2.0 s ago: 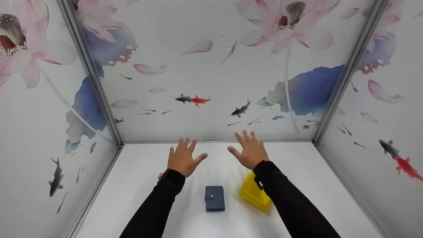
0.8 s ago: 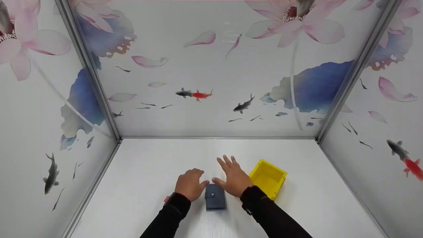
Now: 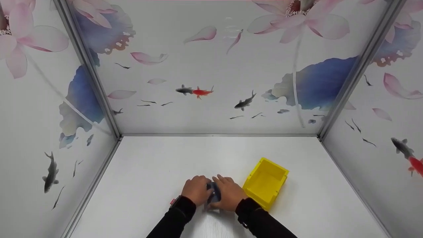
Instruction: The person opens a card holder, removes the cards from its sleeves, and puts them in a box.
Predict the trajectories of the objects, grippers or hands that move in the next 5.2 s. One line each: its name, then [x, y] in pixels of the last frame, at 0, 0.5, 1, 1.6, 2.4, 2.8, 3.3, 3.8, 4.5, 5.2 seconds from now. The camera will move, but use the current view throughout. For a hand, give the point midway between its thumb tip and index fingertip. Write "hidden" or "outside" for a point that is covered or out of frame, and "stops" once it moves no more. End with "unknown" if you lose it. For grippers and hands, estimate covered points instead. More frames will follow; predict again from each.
dark blue card holder: [215, 195] [216, 195] [217, 195] [218, 195] [218, 195] [217, 195] [214, 196] [211, 200] [207, 200] [217, 205]
left hand: [215, 187] [217, 192] [216, 193] [217, 194] [217, 194] [217, 193] [204, 191] [203, 197] stops
right hand: [214, 191] [214, 195] [214, 196] [215, 196] [213, 196] [215, 195] [214, 196] [212, 201] [204, 199] [224, 203]

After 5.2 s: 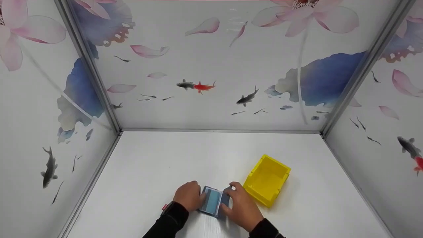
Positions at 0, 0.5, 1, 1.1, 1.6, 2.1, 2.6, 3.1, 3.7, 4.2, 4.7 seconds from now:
left hand: [205, 196] [206, 197] [208, 198] [208, 199] [210, 203] [212, 207] stops
right hand: [225, 200] [231, 211] [224, 213] [223, 213] [223, 212] [221, 211] [218, 208] stops

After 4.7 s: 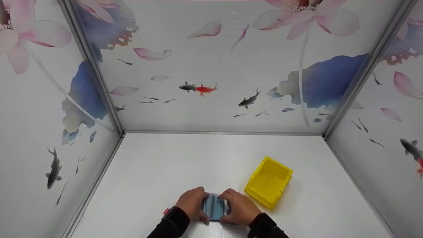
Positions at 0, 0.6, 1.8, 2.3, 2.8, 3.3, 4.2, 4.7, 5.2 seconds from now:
teal card with black stripe: [217, 207] [220, 207] [258, 180] [268, 173] [267, 172] [262, 175] [259, 179] [259, 180] [259, 182]
right hand: [221, 210] [222, 210] [262, 184] [274, 175] [272, 175] [268, 176] [269, 181] [269, 184] [269, 185]

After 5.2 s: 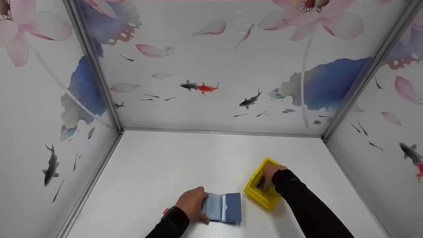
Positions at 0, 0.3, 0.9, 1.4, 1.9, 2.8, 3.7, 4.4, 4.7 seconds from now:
right hand: [269, 186] [271, 179] [239, 189] [214, 207] [217, 206] [228, 205] [220, 207] [217, 210] [217, 209]

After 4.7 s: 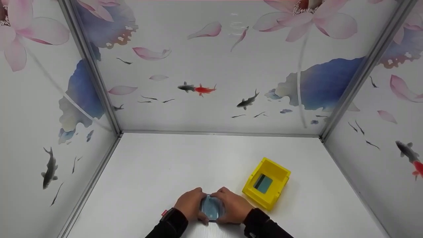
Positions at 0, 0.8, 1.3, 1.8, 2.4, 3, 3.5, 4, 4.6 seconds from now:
teal patterned card: [212, 207] [213, 207] [216, 207] [218, 207] [226, 203] [243, 184] [260, 172] [264, 177] [260, 180]
right hand: [215, 210] [217, 210] [218, 211] [220, 211] [229, 207] [247, 189] [263, 176] [269, 180] [266, 182]

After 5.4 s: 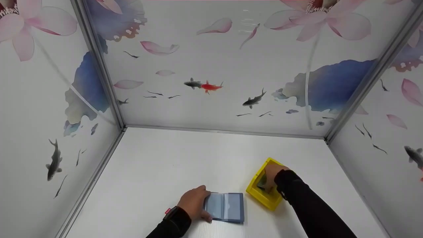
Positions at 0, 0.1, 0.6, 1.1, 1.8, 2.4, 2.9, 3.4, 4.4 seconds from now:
right hand: [270, 187] [270, 187] [271, 186] [273, 178] [252, 183] [220, 199] [215, 202] [218, 200] [230, 199]

